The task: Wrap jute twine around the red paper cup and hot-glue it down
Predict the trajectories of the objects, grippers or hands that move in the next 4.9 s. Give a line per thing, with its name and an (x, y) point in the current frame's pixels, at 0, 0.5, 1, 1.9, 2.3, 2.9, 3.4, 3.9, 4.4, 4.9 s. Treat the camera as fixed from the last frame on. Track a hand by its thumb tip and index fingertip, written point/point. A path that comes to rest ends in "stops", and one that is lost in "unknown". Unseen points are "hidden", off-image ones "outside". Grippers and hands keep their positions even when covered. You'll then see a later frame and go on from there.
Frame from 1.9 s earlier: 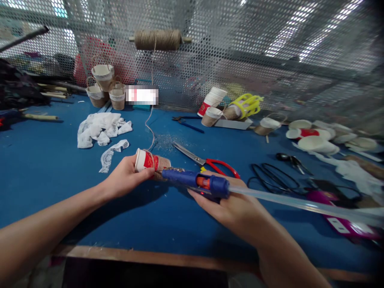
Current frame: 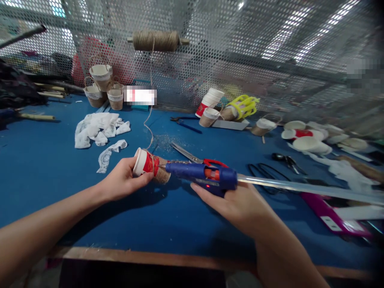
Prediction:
red paper cup wrapped in twine: (151, 166) (151, 164) (151, 163) (153, 167) (155, 169) (154, 169) (155, 170) (157, 173) (163, 188) (162, 188)
blue hot glue gun: (208, 175) (204, 181) (204, 181) (215, 171) (215, 168) (216, 170) (213, 155) (210, 141) (213, 154) (213, 154)
jute twine strand: (146, 125) (146, 125) (146, 125) (146, 125) (146, 125) (146, 125) (146, 125) (146, 125) (146, 125) (175, 133)
left hand: (154, 175)/(157, 172) (154, 171)/(160, 167) (155, 170)/(160, 166) (151, 178)/(154, 179) (151, 180)/(155, 184) (151, 179)/(153, 182) (152, 180)/(153, 185) (154, 183)/(154, 185) (158, 201)/(157, 209) (162, 197)/(161, 195)
right hand: (198, 181)/(194, 186) (196, 187)/(190, 189) (202, 188)/(190, 188) (198, 179)/(202, 186) (199, 177)/(205, 186) (197, 179)/(204, 189) (197, 166)/(209, 178) (206, 143)/(210, 152) (164, 152)/(150, 176) (183, 154)/(179, 156)

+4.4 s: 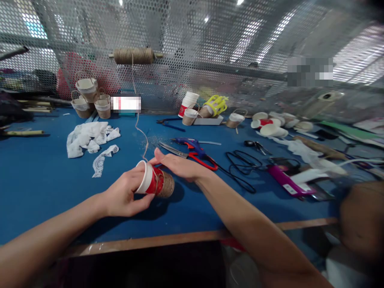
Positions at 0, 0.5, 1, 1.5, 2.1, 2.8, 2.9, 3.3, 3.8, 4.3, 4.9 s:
red paper cup wrapped in twine: (155, 180) (155, 181) (155, 185) (156, 184) (154, 182) (154, 182) (154, 181) (153, 179) (152, 175) (147, 166) (146, 167)
jute twine strand: (137, 129) (159, 132) (159, 131) (157, 134) (155, 133) (153, 134) (153, 134) (152, 135) (147, 133) (142, 131) (142, 131)
left hand: (152, 192)/(152, 199) (156, 188)/(154, 188) (158, 182)/(156, 186) (157, 187)/(156, 191) (153, 188)/(148, 195) (153, 188)/(148, 195) (153, 185)/(150, 190) (156, 191)/(152, 184) (152, 190)/(155, 183) (152, 176)/(151, 174) (150, 176)/(150, 173)
right hand: (153, 149)/(144, 173) (168, 148)/(165, 151) (171, 145)/(169, 148) (164, 149)/(163, 153) (158, 155)/(158, 160) (153, 161)/(154, 167) (153, 161)/(154, 168) (153, 161)/(154, 166) (160, 154)/(155, 163) (152, 180)/(153, 161) (150, 181)/(151, 163)

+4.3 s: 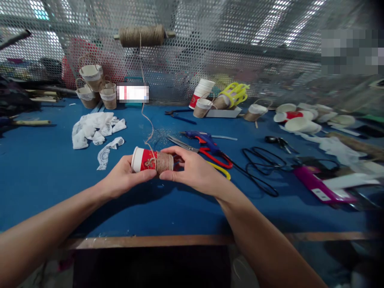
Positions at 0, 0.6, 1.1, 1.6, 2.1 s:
left hand: (158, 173)/(158, 170) (156, 172)/(157, 169) (159, 179)/(161, 176) (158, 177)/(160, 175) (158, 180)/(157, 179)
right hand: (158, 176)/(160, 155) (157, 177)/(158, 158) (158, 170)/(158, 156) (174, 147)/(173, 145) (205, 142)/(208, 142)

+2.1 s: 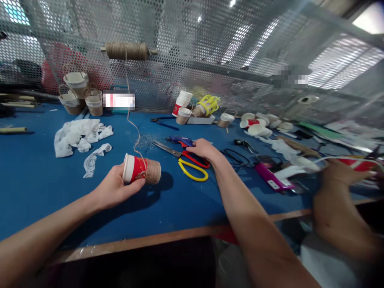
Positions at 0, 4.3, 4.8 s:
blue hot glue gun: (185, 143) hidden (188, 170)
left hand: (145, 182)/(144, 181) (141, 180)/(142, 179) (142, 176)/(147, 169)

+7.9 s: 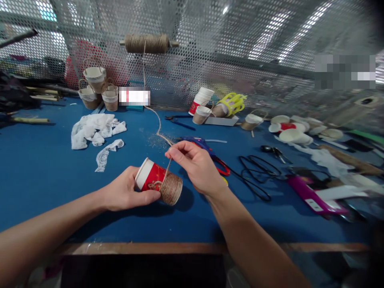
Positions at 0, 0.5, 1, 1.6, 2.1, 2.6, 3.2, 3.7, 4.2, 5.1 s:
red paper cup wrapped in twine: (159, 181) (158, 179) (158, 178) (158, 178) (160, 175) (152, 177) (154, 174) (152, 174) (153, 174) (159, 164)
left hand: (161, 196)/(152, 194) (159, 194)/(158, 194) (148, 174)/(153, 193) (152, 181)/(151, 196) (151, 162)/(159, 177) (157, 177)/(153, 177) (158, 179)/(153, 179) (156, 178)/(151, 180) (151, 169)/(153, 176) (138, 145)/(138, 149)
right hand: (168, 150)/(170, 154) (164, 153)/(166, 158) (160, 156)/(162, 163) (160, 158)/(162, 166) (163, 156)/(166, 165) (159, 163)/(159, 166) (159, 160)/(162, 167) (157, 161)/(160, 166) (159, 160)/(160, 164) (169, 149)/(172, 156)

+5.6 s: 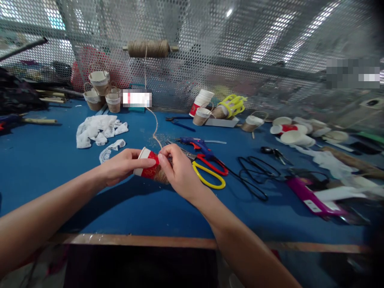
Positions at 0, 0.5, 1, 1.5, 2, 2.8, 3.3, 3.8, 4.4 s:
red paper cup wrapped in twine: (152, 166) (154, 165) (154, 164) (153, 162) (151, 161) stops
blue hot glue gun: (199, 145) (199, 145) (199, 145) (202, 125) (200, 138) (193, 161) (194, 162) (193, 165) (196, 162)
left hand: (157, 162)/(156, 164) (159, 169)/(153, 165) (156, 174)/(156, 168) (154, 172)/(156, 165) stops
right hand: (161, 156)/(162, 159) (161, 155)/(162, 157) (207, 135)/(208, 141) (204, 140)/(210, 132) (190, 160)/(186, 155) (184, 175)/(198, 190) (186, 173)/(189, 182) (186, 175)/(187, 181) (189, 174)/(189, 180)

